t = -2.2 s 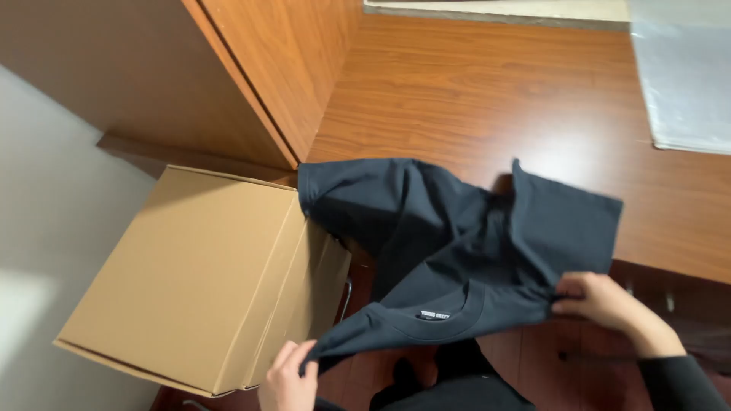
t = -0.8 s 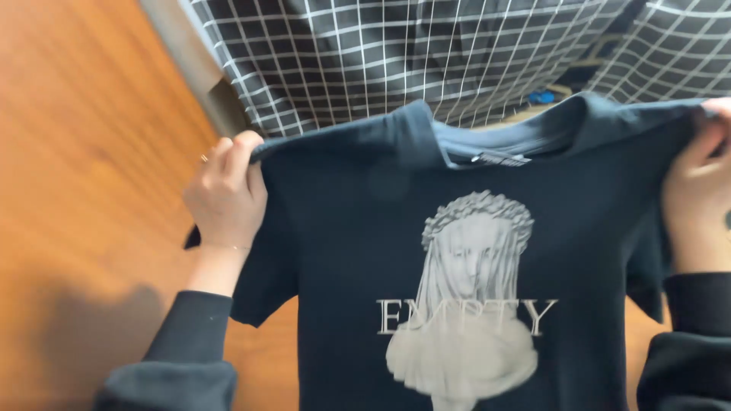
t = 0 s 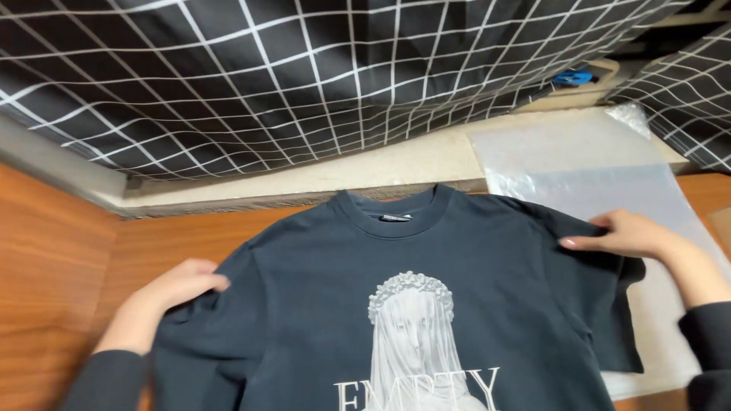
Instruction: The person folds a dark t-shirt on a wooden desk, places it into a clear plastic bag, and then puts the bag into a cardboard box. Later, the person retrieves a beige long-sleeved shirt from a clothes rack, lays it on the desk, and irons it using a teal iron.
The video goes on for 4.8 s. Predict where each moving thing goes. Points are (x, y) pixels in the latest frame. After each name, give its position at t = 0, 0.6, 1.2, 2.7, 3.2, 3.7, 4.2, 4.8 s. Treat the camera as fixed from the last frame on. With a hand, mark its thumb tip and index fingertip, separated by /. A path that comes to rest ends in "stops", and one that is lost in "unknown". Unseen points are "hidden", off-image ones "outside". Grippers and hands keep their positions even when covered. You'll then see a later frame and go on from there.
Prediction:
dark printed t-shirt: (417, 342) (417, 374) outside (425, 372) (428, 409) (421, 400) (421, 392) (421, 393)
left hand: (226, 286)/(217, 290) (123, 335)/(134, 340) (138, 359)/(136, 346) (290, 254)/(266, 228) (336, 381)/(296, 356) (329, 405)/(282, 377) (420, 334)/(406, 301) (456, 274)/(451, 275)
right hand: (562, 242)/(590, 252) (675, 257)/(677, 276) (668, 366)/(727, 339) (378, 281)/(388, 248) (348, 367)/(343, 330) (656, 313)/(707, 318) (663, 279)/(692, 253) outside/(524, 360)

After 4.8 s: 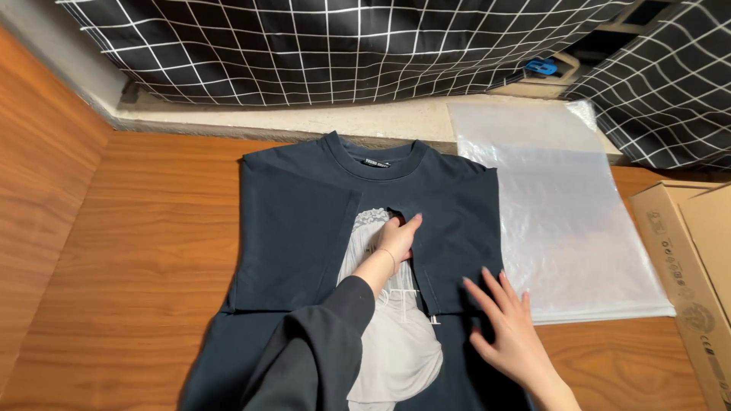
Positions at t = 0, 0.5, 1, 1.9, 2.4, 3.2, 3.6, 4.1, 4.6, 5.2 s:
dark printed t-shirt: (377, 308) (376, 306) (368, 294) (372, 295) (377, 284) outside (361, 404) (323, 372) (333, 356) (324, 375)
left hand: (420, 214)/(416, 220) (413, 210)/(405, 208) (451, 271)/(433, 226) (251, 174)/(222, 168) (242, 139)/(243, 137) (227, 341)/(223, 349) (219, 287)/(187, 318) (258, 273)/(237, 246) (234, 274)/(207, 244) (263, 363)/(238, 328)
right hand: (476, 331)/(465, 281) (483, 326)/(470, 293) (458, 196)/(478, 174) (505, 212)/(513, 198) (540, 176)/(539, 165) (546, 361)/(547, 340) (495, 278)/(501, 281) (362, 243)/(370, 223) (412, 247)/(423, 220) (393, 326)/(401, 294)

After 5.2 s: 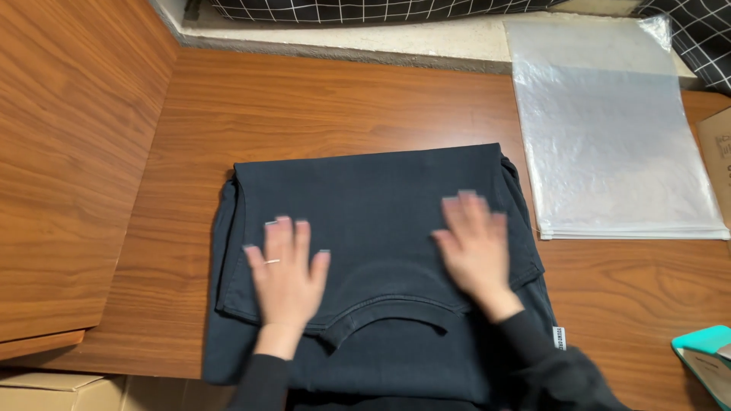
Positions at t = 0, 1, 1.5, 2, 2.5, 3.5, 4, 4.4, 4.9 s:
dark printed t-shirt: (377, 268) (393, 267) (376, 245) (376, 263) (379, 264) (380, 268) (380, 259) (377, 261) (373, 259)
left hand: (324, 255)/(303, 223) (252, 166)/(237, 181) (175, 229)/(168, 197) (239, 341)/(195, 302) (238, 320)/(194, 293) (377, 227)/(363, 192) (283, 221)/(235, 206) (388, 290)/(395, 258) (299, 313)/(261, 285)
right hand: (439, 234)/(449, 204) (490, 162)/(495, 160) (563, 178)/(573, 174) (543, 272)/(527, 243) (524, 270)/(556, 234) (387, 213)/(390, 184) (468, 182)/(492, 164) (396, 286)/(391, 257) (472, 281)/(480, 248)

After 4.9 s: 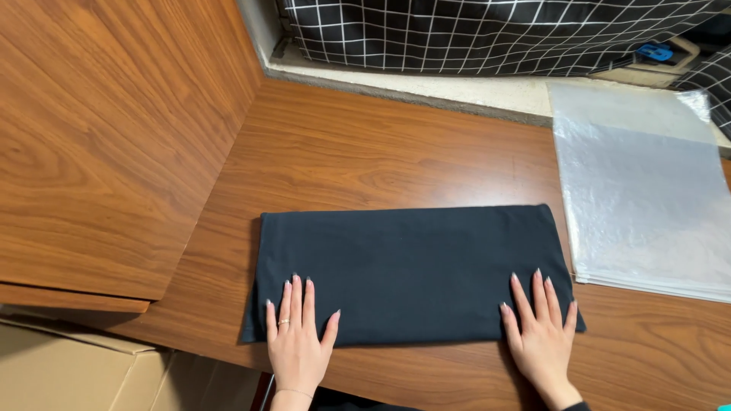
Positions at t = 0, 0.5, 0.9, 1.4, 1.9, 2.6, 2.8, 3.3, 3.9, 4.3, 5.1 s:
dark printed t-shirt: (411, 274) (377, 232) (366, 237) (391, 262) (425, 305) (422, 259) (420, 252) (422, 250) (376, 283) (370, 284) (368, 281)
left hand: (338, 314)/(309, 281) (337, 409)/(320, 338) (291, 380)/(312, 355) (361, 404)/(377, 355) (360, 379)/(376, 346) (370, 215)/(359, 206) (369, 211)/(356, 205) (375, 293)/(353, 279) (314, 248)/(299, 223) (340, 253)/(312, 227) (361, 322)/(317, 289)
right hand: (504, 310)/(514, 278) (462, 198)/(456, 171) (396, 278)/(393, 233) (406, 374)/(387, 352) (522, 396)/(522, 368) (467, 220)/(472, 222) (466, 215)/(473, 220) (468, 198)/(481, 180) (427, 315)/(442, 268) (375, 251)/(375, 215) (438, 306)/(441, 269)

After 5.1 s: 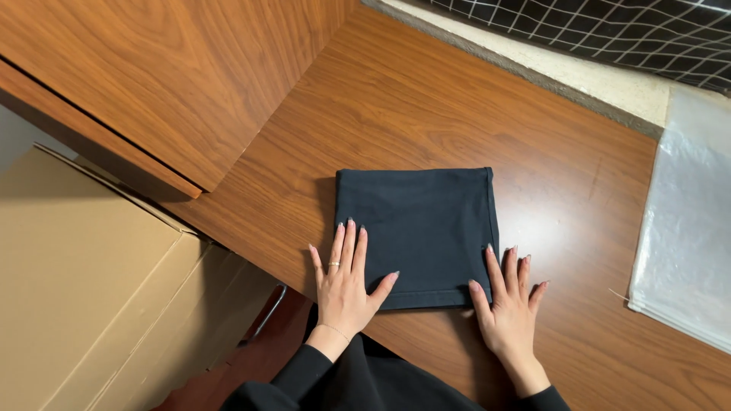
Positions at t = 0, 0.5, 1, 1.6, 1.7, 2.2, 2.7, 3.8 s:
dark printed t-shirt: (416, 237) (414, 241) (381, 189) (365, 166) stops
clear plastic zip bag: (688, 223) (688, 223) outside (720, 237) (666, 242) (542, 207) (534, 189) (540, 191)
left hand: (396, 274)/(363, 229) (477, 324)/(488, 273) (390, 266)/(419, 228) (404, 237)/(403, 197) (429, 244)/(432, 215) (450, 309)/(451, 269) (450, 287)/(477, 244) (353, 268)/(350, 255)
right hand: (475, 285)/(489, 251) (612, 318)/(623, 307) (634, 297)/(644, 297) (596, 266)/(591, 259) (531, 266)/(517, 261) (521, 315)/(528, 287) (572, 325)/(581, 314) (468, 196)/(483, 164)

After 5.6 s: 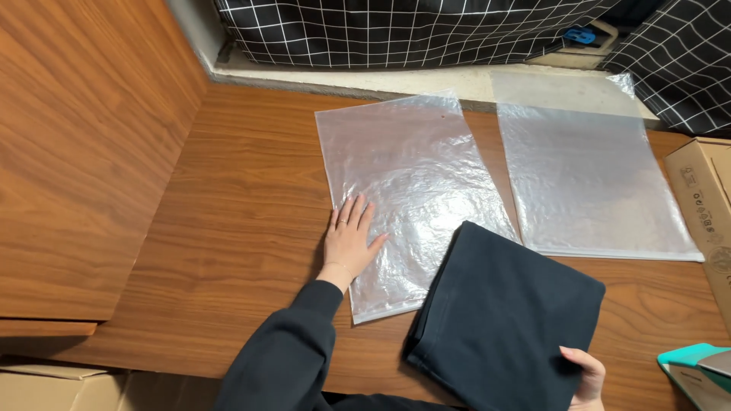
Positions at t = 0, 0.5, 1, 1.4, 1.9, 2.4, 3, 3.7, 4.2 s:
dark printed t-shirt: (508, 320) (498, 317) (487, 314) (478, 311) (426, 293) (396, 268) (391, 273) (339, 152) (318, 148)
clear plastic zip bag: (409, 200) (347, 188) (343, 181) (337, 176) (315, 179) (344, 164) (343, 180) (329, 192) (327, 202)
left hand: (386, 235)/(371, 203) (398, 267)/(384, 226) (401, 267)/(398, 261) (394, 254)/(392, 254) (409, 220)/(409, 214) (354, 270)/(362, 256) (314, 293)/(308, 279) (323, 310)/(318, 299) (317, 335)/(312, 323)

